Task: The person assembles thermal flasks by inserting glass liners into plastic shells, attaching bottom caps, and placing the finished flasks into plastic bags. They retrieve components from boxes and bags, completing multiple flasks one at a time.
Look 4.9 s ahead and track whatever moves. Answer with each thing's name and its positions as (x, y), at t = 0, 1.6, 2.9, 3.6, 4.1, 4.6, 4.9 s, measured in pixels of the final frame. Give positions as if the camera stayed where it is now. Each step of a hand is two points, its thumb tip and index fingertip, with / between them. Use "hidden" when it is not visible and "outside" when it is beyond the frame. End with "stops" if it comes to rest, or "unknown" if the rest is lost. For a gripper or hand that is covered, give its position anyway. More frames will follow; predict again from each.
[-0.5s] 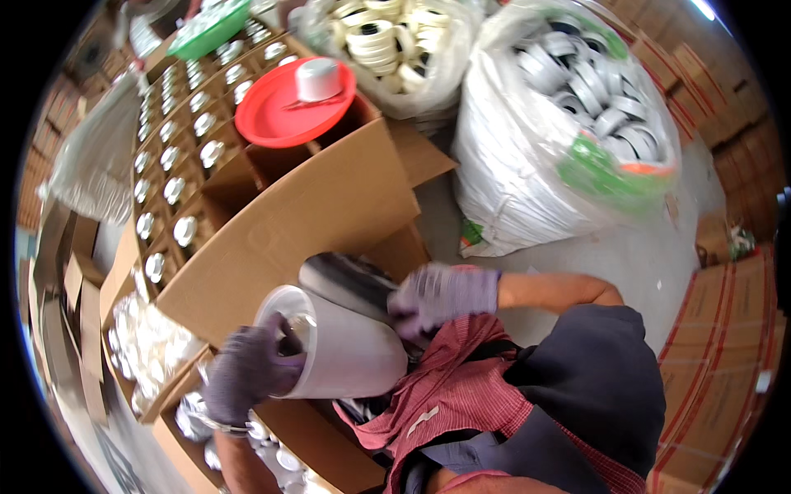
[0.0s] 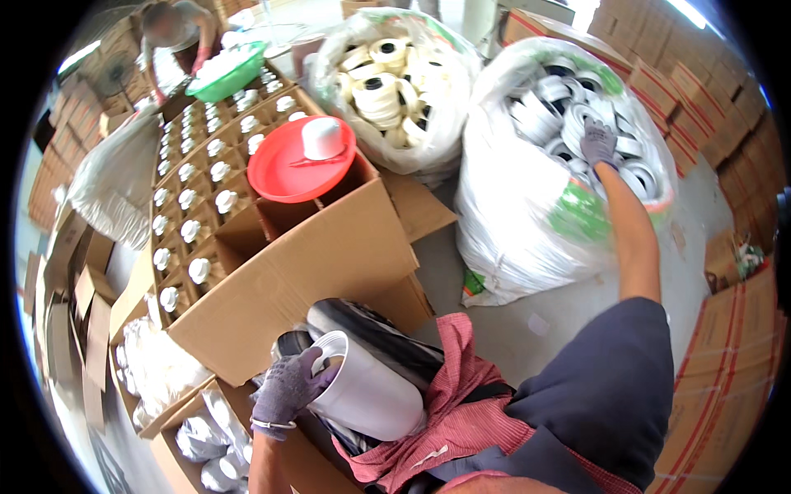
white thermal flask with handle: (365, 389) (333, 412) (334, 409) (387, 387) (361, 367) (357, 374) (349, 373)
grey ring-shaped bottom cap: (585, 127) (221, 305) (327, 365) (446, 330) (431, 307) (402, 305) (377, 295)
left hand: (336, 367)/(319, 357) (201, 328)/(222, 290) (320, 394)/(310, 361) (360, 408)/(362, 385) (334, 386)/(330, 364) (307, 374)/(310, 359) (321, 378)/(317, 361)
right hand: (586, 135)/(591, 119) (250, 304)/(235, 296) (316, 343)/(302, 348) (430, 303)/(406, 308) (390, 260)/(373, 294) (381, 265)/(354, 265) (368, 284)/(349, 278)

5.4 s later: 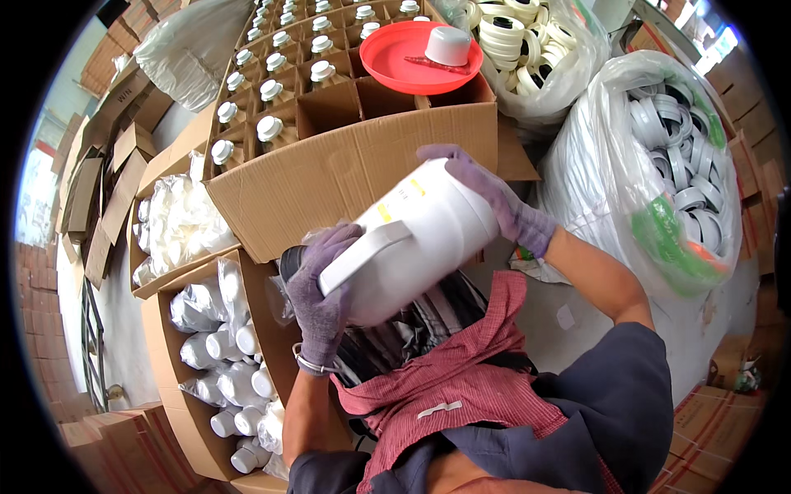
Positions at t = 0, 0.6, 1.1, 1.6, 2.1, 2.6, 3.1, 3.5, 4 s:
white thermal flask with handle: (403, 245) (268, 148) (275, 142) (259, 158) (259, 193) (324, 270) (320, 275) (321, 283) (326, 271)
grey ring-shaped bottom cap: (473, 198) (208, 107) (216, 116) (197, 145) (231, 111) (350, 230) (356, 244) (359, 249) (377, 239)
white cup lid: (447, 46) (434, 52) (360, 176) (352, 182) (312, 287) hidden hidden hidden hidden
red two-pronged wrench: (438, 65) (438, 65) (438, 65) (438, 65) (438, 65) (404, 54) (363, 213) (358, 231) (383, 223)
left hand: (349, 261)/(352, 243) (309, 203)/(279, 177) (305, 193)/(286, 163) (292, 209)/(289, 180) (231, 252)/(241, 229) (262, 261)/(282, 263) (291, 250)/(304, 241) (287, 263)/(302, 255) (251, 267)/(257, 261)
right hand: (453, 170)/(419, 164) (442, 60)/(420, 28) (389, 203)/(386, 147) (374, 210)/(367, 150) (407, 109)/(405, 98) (398, 59)/(394, 63) (388, 225)/(373, 229) (377, 232)/(362, 237) (375, 222)/(386, 224)

